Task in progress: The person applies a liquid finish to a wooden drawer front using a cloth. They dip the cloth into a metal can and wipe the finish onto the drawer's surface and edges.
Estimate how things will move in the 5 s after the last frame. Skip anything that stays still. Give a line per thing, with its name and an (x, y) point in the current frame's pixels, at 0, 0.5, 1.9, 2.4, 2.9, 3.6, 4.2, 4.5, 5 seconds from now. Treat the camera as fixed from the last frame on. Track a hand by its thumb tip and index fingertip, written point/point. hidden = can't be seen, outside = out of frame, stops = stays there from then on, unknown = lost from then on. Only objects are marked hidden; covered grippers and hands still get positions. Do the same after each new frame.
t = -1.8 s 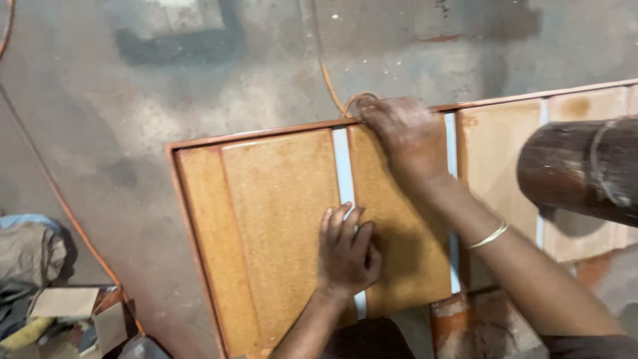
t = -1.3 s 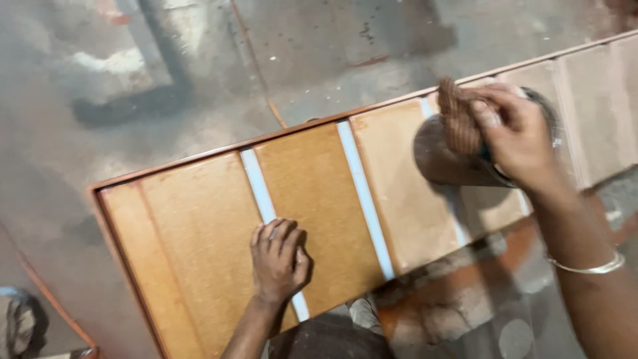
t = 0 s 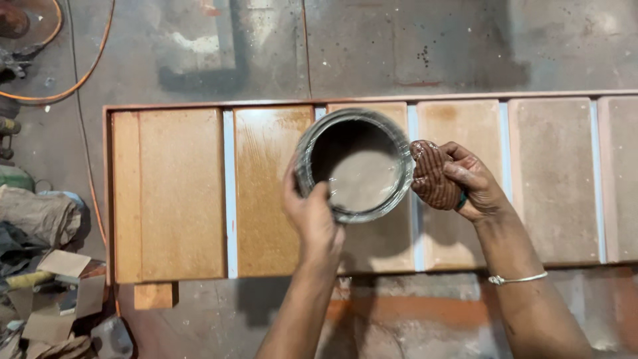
dark metal can: (355, 166) (246, 189) (189, 190) stops
brown stained cloth wad: (435, 176) (395, 99) (364, 95) (518, 95) (467, 104) (445, 104) (431, 108) (517, 106) (513, 101)
left hand: (327, 185)/(301, 153) (219, 202)/(193, 171) (399, 186)/(399, 170) (435, 165)/(429, 144) (448, 167)/(434, 143) (443, 169)/(427, 147) (440, 173)/(426, 150) (444, 174)/(432, 152) (510, 162)/(497, 137)
right hand: (446, 164)/(438, 150) (396, 108)/(390, 95) (376, 99)/(366, 94) (524, 102)/(513, 93) (482, 104)/(473, 97) (450, 107)/(442, 99) (451, 109)/(439, 106) (522, 110)/(512, 103) (518, 107)/(511, 104)

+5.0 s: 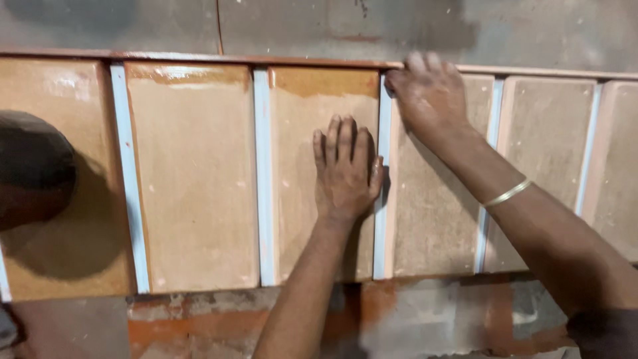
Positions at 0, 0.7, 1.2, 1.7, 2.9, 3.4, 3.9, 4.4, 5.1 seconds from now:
brown stained cloth wad: (396, 81) (479, 90) (468, 85) (475, 77) (437, 67) (493, 86) (507, 95) (505, 93) (524, 90)
left hand: (381, 165)/(364, 132) (398, 168)/(377, 135) (396, 167)/(376, 134) (395, 166)/(377, 134) (394, 168)/(376, 137) (384, 170)/(367, 138) (379, 170)/(364, 138) (387, 173)/(372, 143) (516, 173)/(503, 138)
right hand: (401, 90)/(396, 85) (482, 92)/(479, 85) (477, 80)/(469, 77) (475, 83)/(470, 74) (452, 72)/(431, 64) (498, 93)/(496, 85) (508, 93)/(499, 92) (505, 100)/(509, 88) (539, 93)/(538, 82)

